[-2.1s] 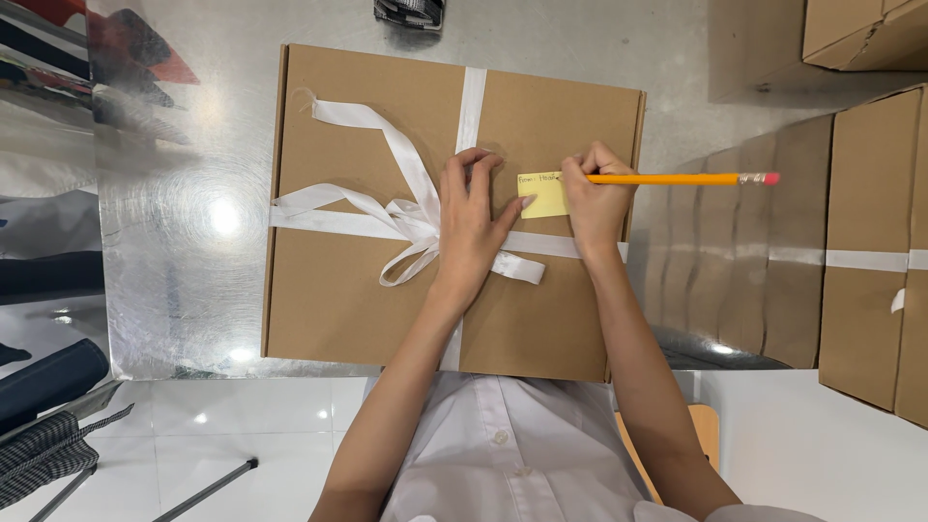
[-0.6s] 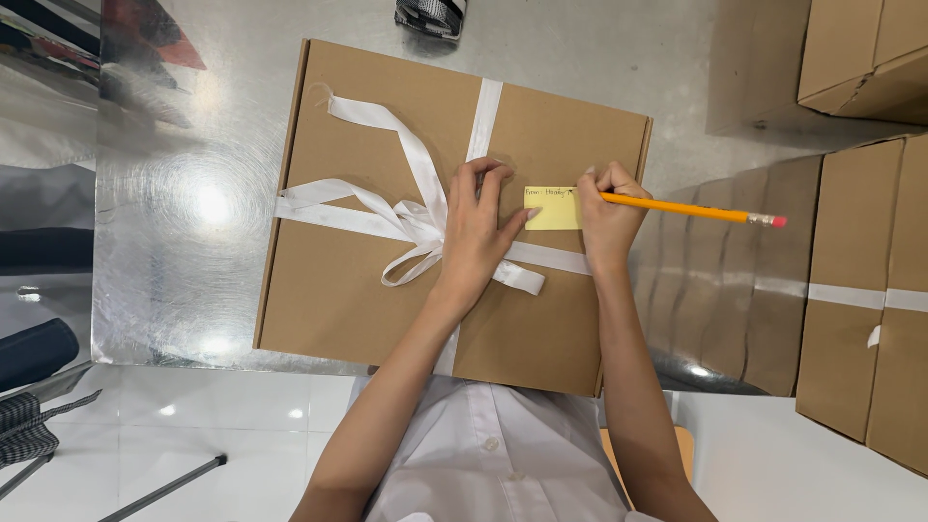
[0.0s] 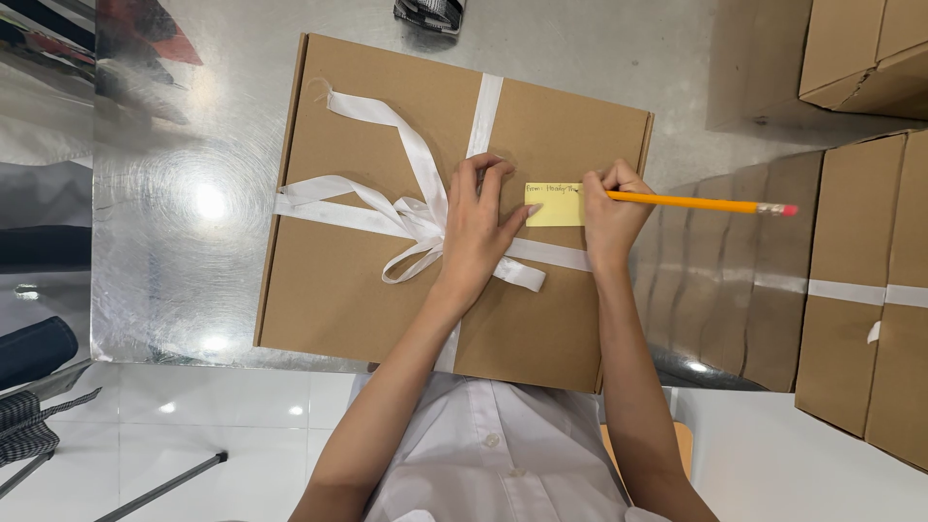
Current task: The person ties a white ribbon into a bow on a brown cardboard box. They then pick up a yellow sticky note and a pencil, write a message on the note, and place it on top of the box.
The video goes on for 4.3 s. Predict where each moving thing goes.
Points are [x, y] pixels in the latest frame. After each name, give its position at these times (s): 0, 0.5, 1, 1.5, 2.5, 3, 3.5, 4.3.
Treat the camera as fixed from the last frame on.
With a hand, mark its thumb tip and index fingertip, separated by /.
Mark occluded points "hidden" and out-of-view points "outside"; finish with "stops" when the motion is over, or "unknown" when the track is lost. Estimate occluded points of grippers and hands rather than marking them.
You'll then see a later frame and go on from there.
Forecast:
yellow pencil with pink eraser: [687, 202] [689, 201] [700, 201] [698, 204] [695, 208] [713, 227] [644, 207] [642, 206]
right hand: [595, 180]/[601, 201] [597, 182]/[605, 203] [605, 173]/[613, 198] [605, 175]/[611, 200] [612, 176]/[617, 201] [616, 164]/[623, 196] [546, 177]/[557, 206] [554, 182]/[562, 205]

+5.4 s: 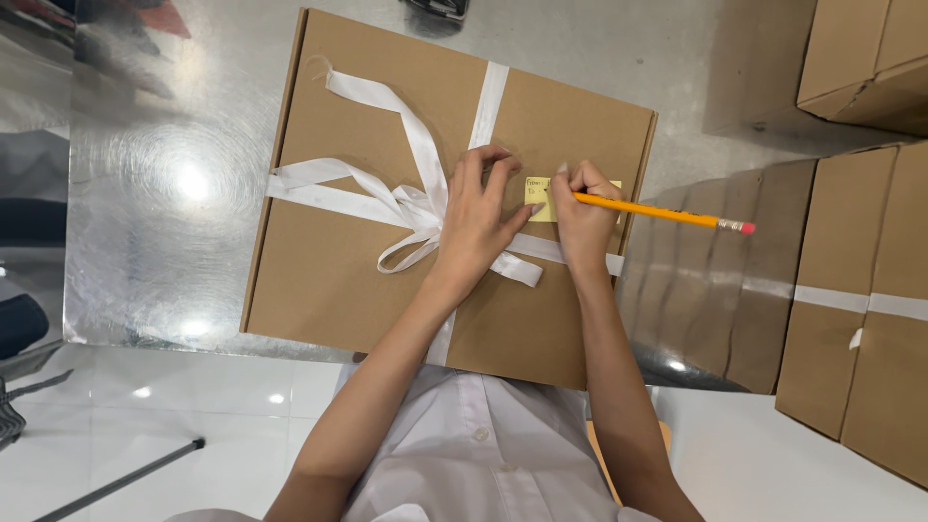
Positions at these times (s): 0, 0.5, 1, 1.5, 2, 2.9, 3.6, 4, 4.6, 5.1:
yellow pencil with pink eraser: [650, 210] [656, 207] [660, 209] [664, 208] [683, 203] [676, 212] [674, 217] [677, 216] [700, 220] [680, 214]
yellow sticky note with writing: [545, 200] [545, 200] [546, 200] [548, 200] [558, 201] [556, 200] [558, 201] [560, 199] stops
right hand: [564, 175]/[572, 202] [568, 176]/[576, 201] [567, 183]/[575, 206] [573, 182]/[581, 205] [581, 178]/[592, 202] [585, 181]/[592, 206] [589, 183]/[595, 206] [593, 181]/[599, 204] [601, 175]/[610, 206] [593, 175]/[600, 202]

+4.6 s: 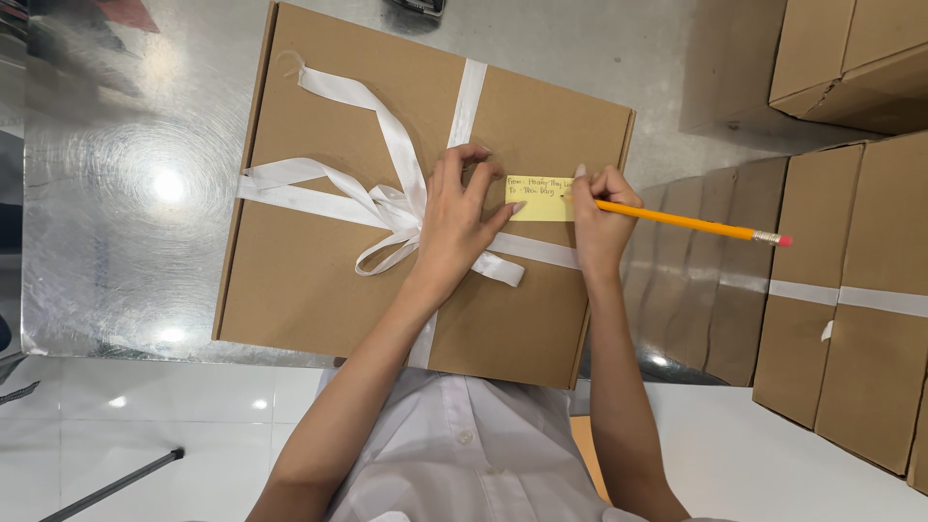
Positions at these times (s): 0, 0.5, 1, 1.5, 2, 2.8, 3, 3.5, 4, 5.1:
yellow pencil with pink eraser: [677, 219] [659, 213] [663, 206] [661, 212] [665, 212] [671, 209] [696, 202] [687, 204] [689, 209] [700, 252]
right hand: [581, 174]/[590, 205] [573, 175]/[581, 201] [578, 175]/[584, 200] [583, 175]/[590, 200] [587, 173]/[591, 200] [589, 181]/[593, 204] [599, 177]/[605, 198] [595, 171]/[601, 196] [603, 176]/[607, 199] [637, 172]/[642, 200]

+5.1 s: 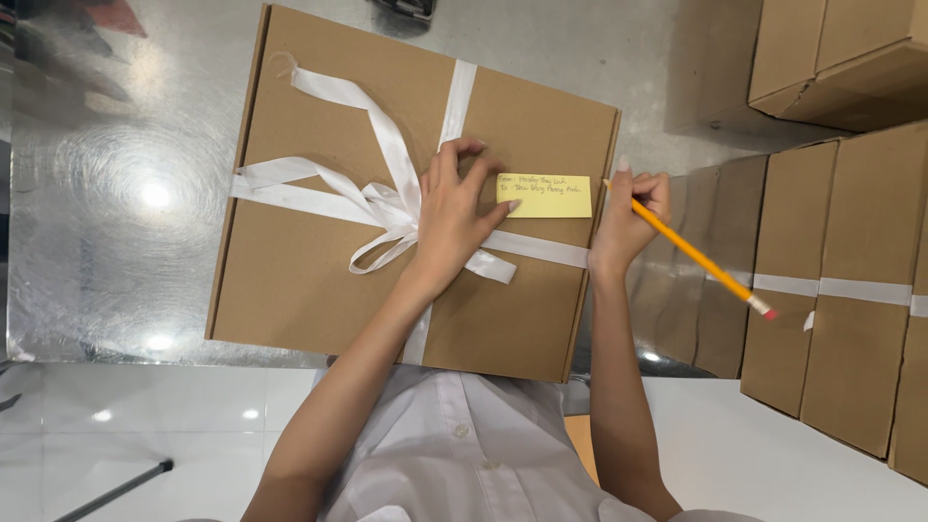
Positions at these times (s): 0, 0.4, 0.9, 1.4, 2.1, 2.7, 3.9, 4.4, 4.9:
yellow pencil with pink eraser: [689, 248] [686, 287] [646, 303] [654, 301] [651, 294] [644, 290] [643, 301] stops
yellow sticky note with writing: [544, 197] [551, 201] [540, 219] [544, 233] stops
left hand: [509, 207]/[495, 175] [527, 185]/[513, 183] [519, 196]/[507, 192] [512, 208]/[519, 208] [517, 207]/[537, 213] [542, 236]/[550, 209] [526, 252]/[539, 210] [511, 244]/[523, 205] [490, 229]/[506, 206]
right hand: [626, 171]/[631, 199] [692, 199]/[639, 194] [624, 211]/[616, 244] [617, 209]/[608, 246] [622, 204]/[598, 240] [626, 205]/[604, 237] [620, 214]/[599, 243] [620, 214]/[599, 242] [611, 211]/[597, 249]

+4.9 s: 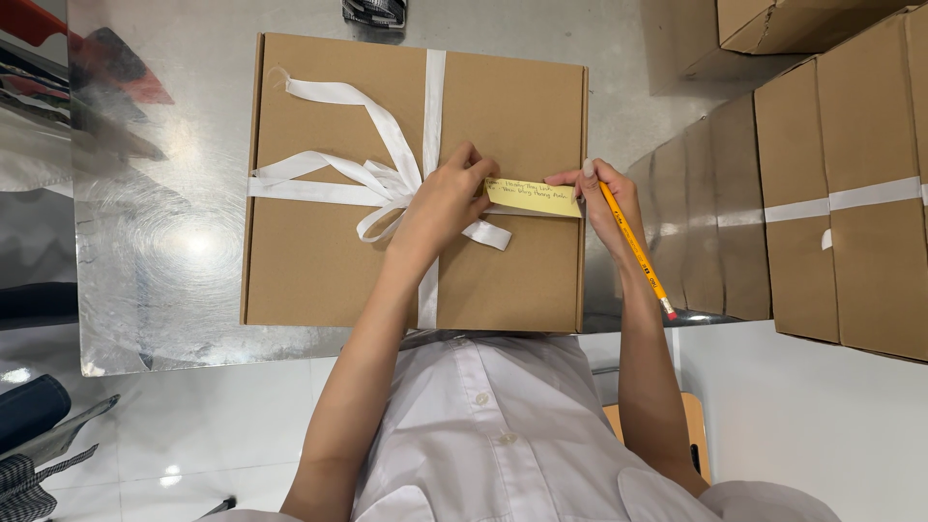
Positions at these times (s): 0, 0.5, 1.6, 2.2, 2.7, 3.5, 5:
yellow pencil with pink eraser: [635, 245] [638, 246] [644, 249] [643, 253] [637, 254] [576, 249] [617, 254]
left hand: [481, 203]/[492, 179] [485, 205]/[490, 182] [491, 199]/[492, 188] [488, 202]/[490, 190] [493, 202]/[493, 194] [488, 193]/[490, 190] [498, 215]/[503, 201]
right hand: [585, 160]/[581, 201] [588, 161]/[581, 199] [605, 160]/[593, 201] [604, 164]/[591, 203] [593, 166]/[583, 204] [523, 204]/[564, 194] [563, 221]/[606, 207]

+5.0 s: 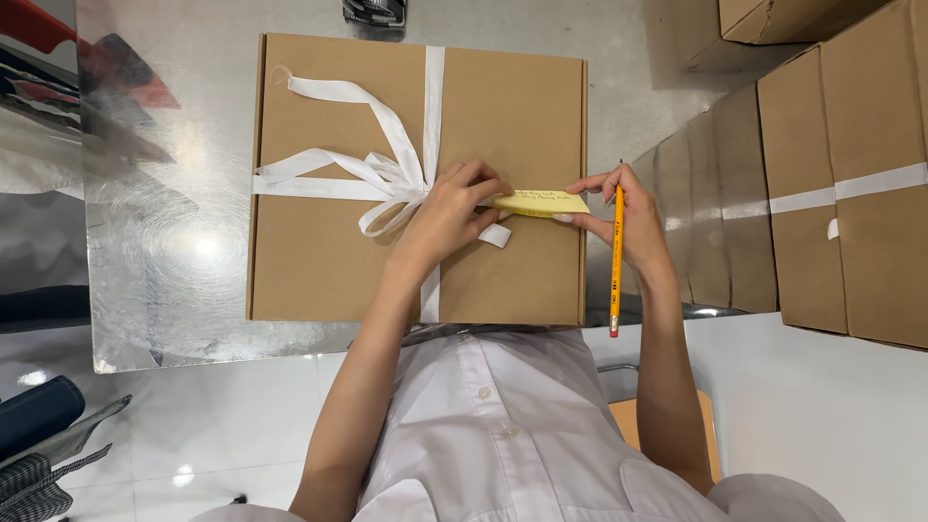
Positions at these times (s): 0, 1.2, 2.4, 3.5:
yellow pencil with pink eraser: [618, 249] [627, 258] [603, 243] [476, 192]
yellow sticky note with writing: [539, 203] [538, 206] [538, 199] [528, 232]
left hand: [498, 213]/[503, 199] [532, 240]/[533, 202] [527, 230]/[508, 201] [413, 270]/[419, 254]
right hand: [563, 218]/[606, 203] [575, 195]/[605, 206] [576, 181]/[598, 192] [537, 175]/[634, 105]

